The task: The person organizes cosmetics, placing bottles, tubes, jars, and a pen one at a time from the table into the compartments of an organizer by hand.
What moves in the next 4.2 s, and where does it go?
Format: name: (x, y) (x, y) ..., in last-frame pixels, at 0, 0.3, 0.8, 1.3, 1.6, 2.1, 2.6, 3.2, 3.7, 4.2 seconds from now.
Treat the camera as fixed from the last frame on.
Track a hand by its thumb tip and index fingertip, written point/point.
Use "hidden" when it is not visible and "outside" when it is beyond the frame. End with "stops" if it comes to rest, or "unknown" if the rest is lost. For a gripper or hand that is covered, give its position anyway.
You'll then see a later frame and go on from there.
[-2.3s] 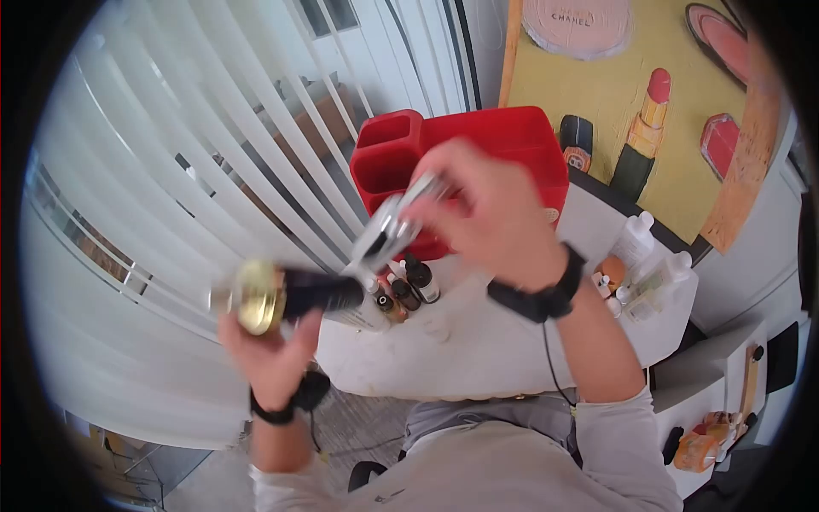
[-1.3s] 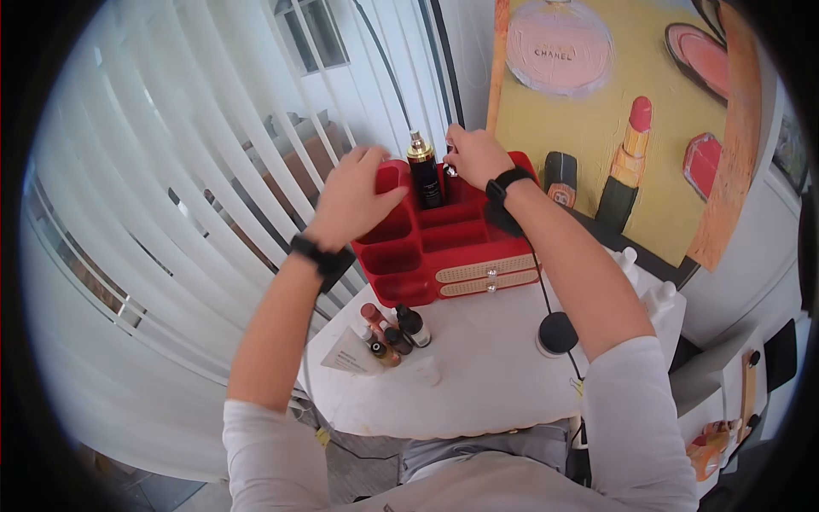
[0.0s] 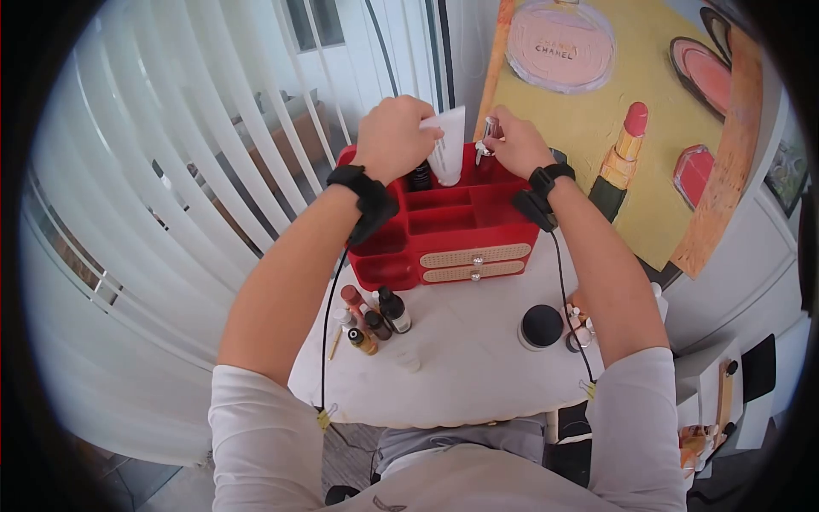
black bottle with gold top: (420, 177) (417, 168) (413, 159) stops
slim silver bottle: (484, 143) (463, 151) (458, 144) (467, 151) stops
small white tube: (407, 358) (407, 358) (407, 358) (407, 358) (407, 358) (414, 361) (466, 168) (444, 167) (445, 174) (477, 154)
dark spray bottle with white label: (394, 310) (394, 310) (394, 310) (394, 310) (394, 310) (408, 311) (524, 136) (495, 159) (487, 156) (488, 159)
left hand: (437, 130)/(428, 125) (428, 141)/(422, 123) (411, 158)/(404, 134) (409, 124)/(418, 109) (381, 178)/(389, 169) (415, 367)/(412, 354) (452, 166)/(449, 150) (466, 122)/(456, 113) (470, 132)/(462, 121) (480, 126)/(472, 118)
right hand: (486, 140)/(493, 122) (465, 142)/(474, 130) (458, 157)/(467, 143) (466, 160)/(466, 139) (485, 158)/(480, 127) (406, 298)/(409, 285) (546, 112)/(550, 108) (497, 136)/(501, 131) (483, 128)/(487, 121) (490, 159)/(491, 129)

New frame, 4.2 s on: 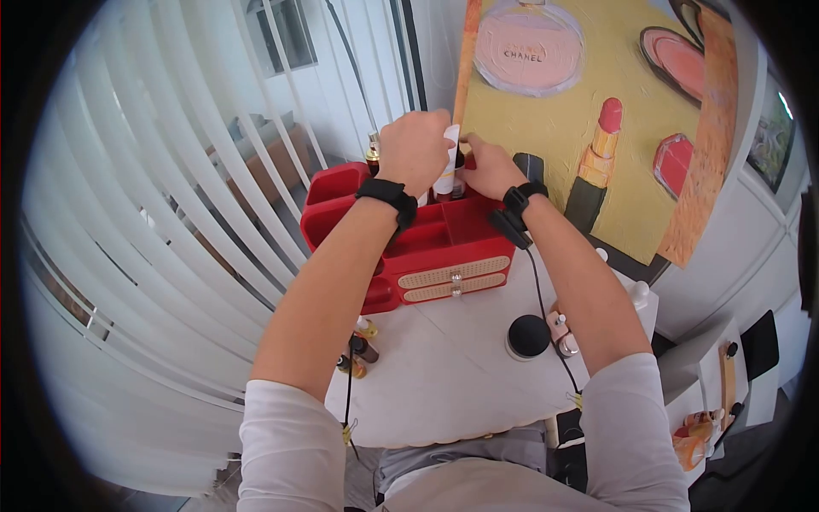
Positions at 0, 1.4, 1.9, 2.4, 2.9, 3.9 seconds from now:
small white tube: (447, 169) hidden hidden (452, 143) stops
dark spray bottle with white label: (459, 173) (456, 172) (449, 159) (448, 168) stops
small white pump bottle: (330, 346) (330, 346) (330, 346) (330, 346) (330, 346) (350, 376)
amber bottle with black cap: (351, 366) (351, 366) (351, 366) (351, 366) (351, 366) (369, 391)
small dark brown bottle: (365, 349) (365, 349) (365, 349) (365, 349) (365, 349) (384, 384)
left hand: (447, 142)/(438, 133) (434, 134)/(442, 123) (364, 176)/(362, 163) (336, 219)/(334, 207) (293, 272)/(294, 260) (384, 404)/(370, 378)
right hand: (462, 173)/(460, 142) (451, 164)/(460, 145) (437, 170)/(459, 152) (439, 184)/(459, 164) (458, 208)/(461, 176) (385, 396)/(378, 377)

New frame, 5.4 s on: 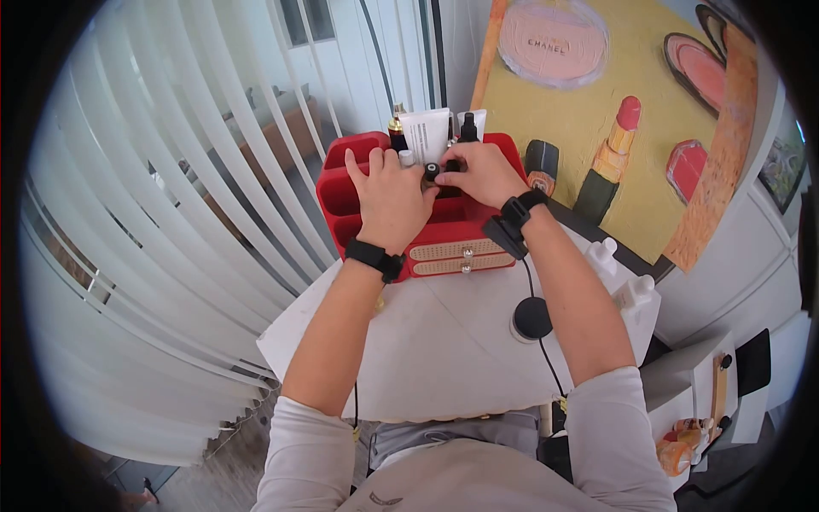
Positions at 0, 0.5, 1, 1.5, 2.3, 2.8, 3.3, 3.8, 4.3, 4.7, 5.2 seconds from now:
coral pink bottle: (344, 292) (344, 292) (364, 302) (402, 167) (405, 201) stops
pink nail polish with white cap: (358, 306) (358, 306) (374, 326) (428, 188) (433, 210) stops
yellow nail polish with white cap: (372, 296) (372, 296) (394, 323) (457, 194) (455, 208) stops
round jar with black lid: (532, 319) (532, 319) (532, 319) (532, 319) (532, 319) (532, 319) (532, 319) (534, 321) (488, 344) (479, 292) (435, 284)
red drawer with woven front: (463, 265) (463, 265) (463, 265) (463, 265) (463, 265) (463, 265) (463, 265) (463, 265) (466, 263) (459, 325) (457, 308)
left hand: (430, 191)/(415, 177) (342, 272)/(338, 248) (380, 335)/(379, 324) (435, 193)/(432, 178) (408, 237)/(405, 229) (470, 318)/(472, 306) (479, 312)/(478, 292) (526, 345)/(540, 296) (463, 293)/(469, 262) (461, 358)/(474, 325) (464, 339)/(473, 312)
right hand: (442, 180)/(445, 163) (386, 281)/(381, 255) (384, 331)/(391, 319) (458, 189)/(454, 171) (527, 238)/(525, 221) (534, 305)/(539, 290) (578, 295)/(579, 282) (562, 326)/(564, 302) (483, 365)/(495, 325) (465, 311)/(497, 280) (477, 292)/(495, 276)

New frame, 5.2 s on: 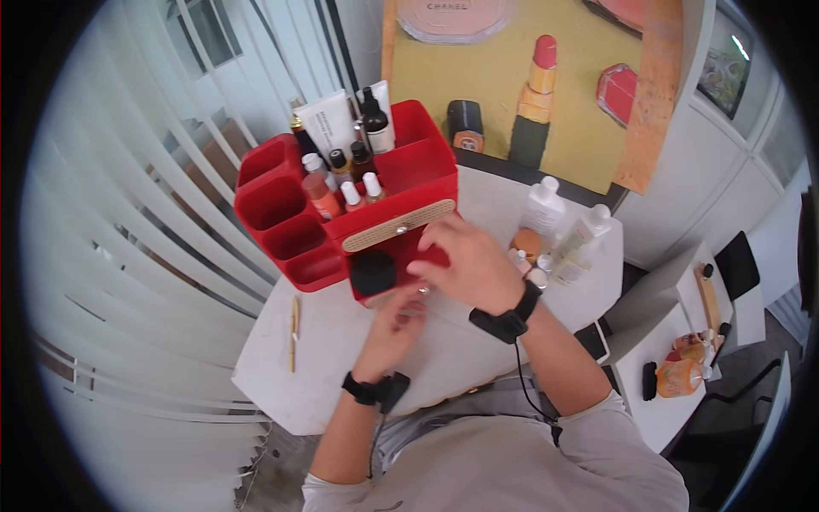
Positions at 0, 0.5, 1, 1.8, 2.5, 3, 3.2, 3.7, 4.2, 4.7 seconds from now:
red drawer with woven front: (407, 291) (405, 243) stops
clear bottle with label: hidden hidden hidden (560, 251) (465, 152) (403, 115) stops
pale pink foundation bottle: (517, 262) (517, 262) (517, 262) (515, 265) (423, 278) (420, 281) (418, 282) (417, 263) (415, 119) (421, 126)
left hand: (423, 319)/(425, 290) (412, 270)/(409, 242) (403, 274)/(408, 263) (523, 274)/(512, 246) (431, 286)/(422, 263) (437, 301)/(415, 257) (432, 304)/(414, 260) (396, 272)/(389, 263) (424, 293)/(416, 276) (432, 306)/(426, 285)
right hand: (418, 269)/(432, 248) (541, 207)/(543, 169) (537, 197)/(535, 166) (574, 258)/(571, 235) (490, 160)/(479, 120) (408, 111)/(395, 96) (410, 92)/(407, 73) (416, 268)/(421, 248) (417, 122)/(422, 96) (468, 179)/(493, 169)

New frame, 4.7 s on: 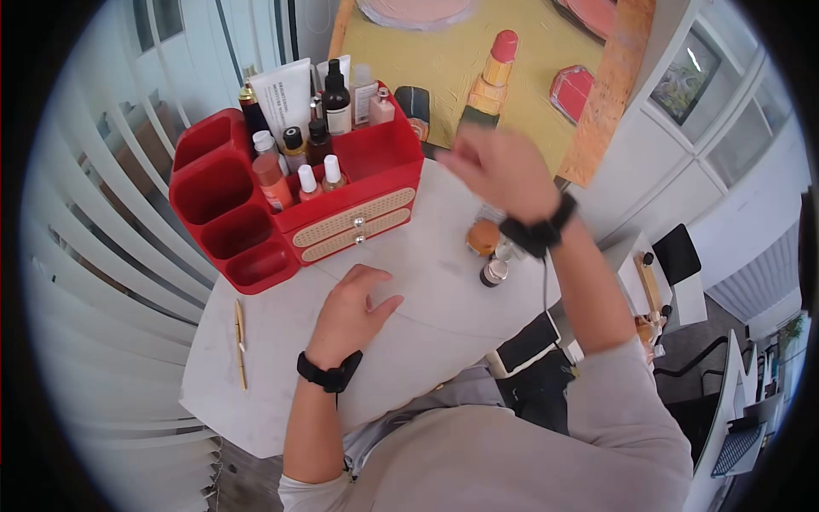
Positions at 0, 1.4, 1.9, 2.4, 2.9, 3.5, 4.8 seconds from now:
orange jar: (482, 237) (482, 237) (482, 237) (482, 237) (484, 236) (392, 140) hidden
small dark jar with silver lid: (494, 271) (494, 271) (494, 271) (494, 271) (500, 259) (459, 279) (433, 289)
small clear bottle with white cap: (504, 252) hidden hidden hidden (507, 247) (470, 275) (447, 279)
left hand: (395, 303)/(387, 280) (403, 312)/(397, 289) (401, 315)/(399, 292) (411, 320)/(410, 290) (494, 256)/(485, 222) (409, 154)/(390, 119) (403, 157)/(411, 128)
right hand: (442, 167)/(467, 158) (368, 129)/(364, 113) (367, 124)/(363, 119) (511, 250)/(511, 222) (500, 269)/(506, 236) (465, 290)/(467, 273) (433, 301)/(435, 282)

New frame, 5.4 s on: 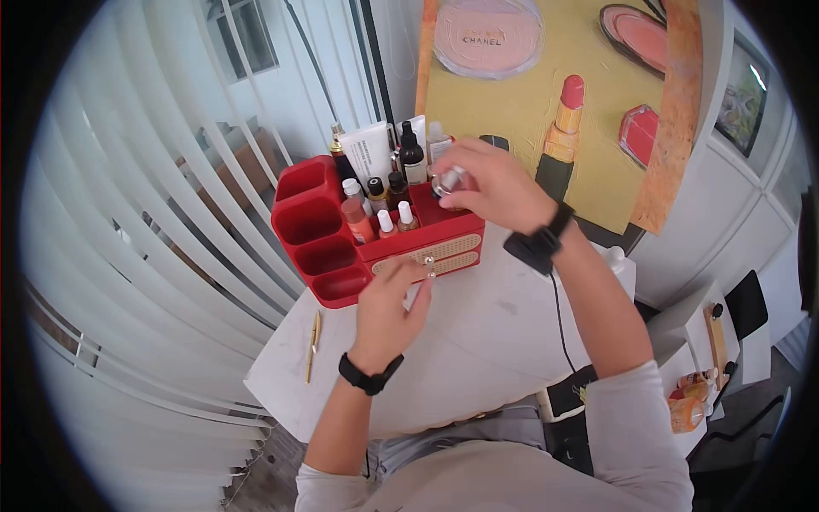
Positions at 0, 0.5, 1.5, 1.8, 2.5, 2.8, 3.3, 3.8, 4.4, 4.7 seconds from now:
red drawer with woven front: (430, 253) (430, 253) (430, 253) (430, 253) (430, 253) (430, 253) (430, 253) (426, 254) (433, 313) (428, 314)
small dark jar with silver lid: (444, 186) (424, 199) (424, 198) (424, 198) (424, 198) hidden hidden hidden hidden hidden
small clear bottle with white cap: (454, 177) (462, 185) (474, 198) stops
wide white bottle with printed label: (559, 250) (559, 250) (559, 250) (559, 250) (482, 278) (443, 167) (439, 182) stops
white bottle with pale green label: (605, 270) (605, 270) (605, 270) (605, 270) (605, 270) (605, 270) (605, 270) (600, 276) (433, 276) (414, 289)
left hand: (426, 284)/(425, 271) (413, 314)/(411, 304) (463, 239)/(454, 214) (467, 247)/(459, 215) (417, 310)/(417, 307) (410, 301)/(416, 306) (389, 290)/(396, 298) (436, 282)/(443, 260) (459, 359)/(461, 322) (459, 356)/(460, 321)
right hand: (447, 198)/(450, 173) (431, 206)/(426, 192) (530, 189)/(528, 159) (595, 254)/(607, 211) (498, 279)/(488, 239) (463, 161)/(465, 114) (435, 188)/(429, 136) (598, 286)/(633, 260) (466, 304)/(444, 242) (444, 299)/(420, 261)

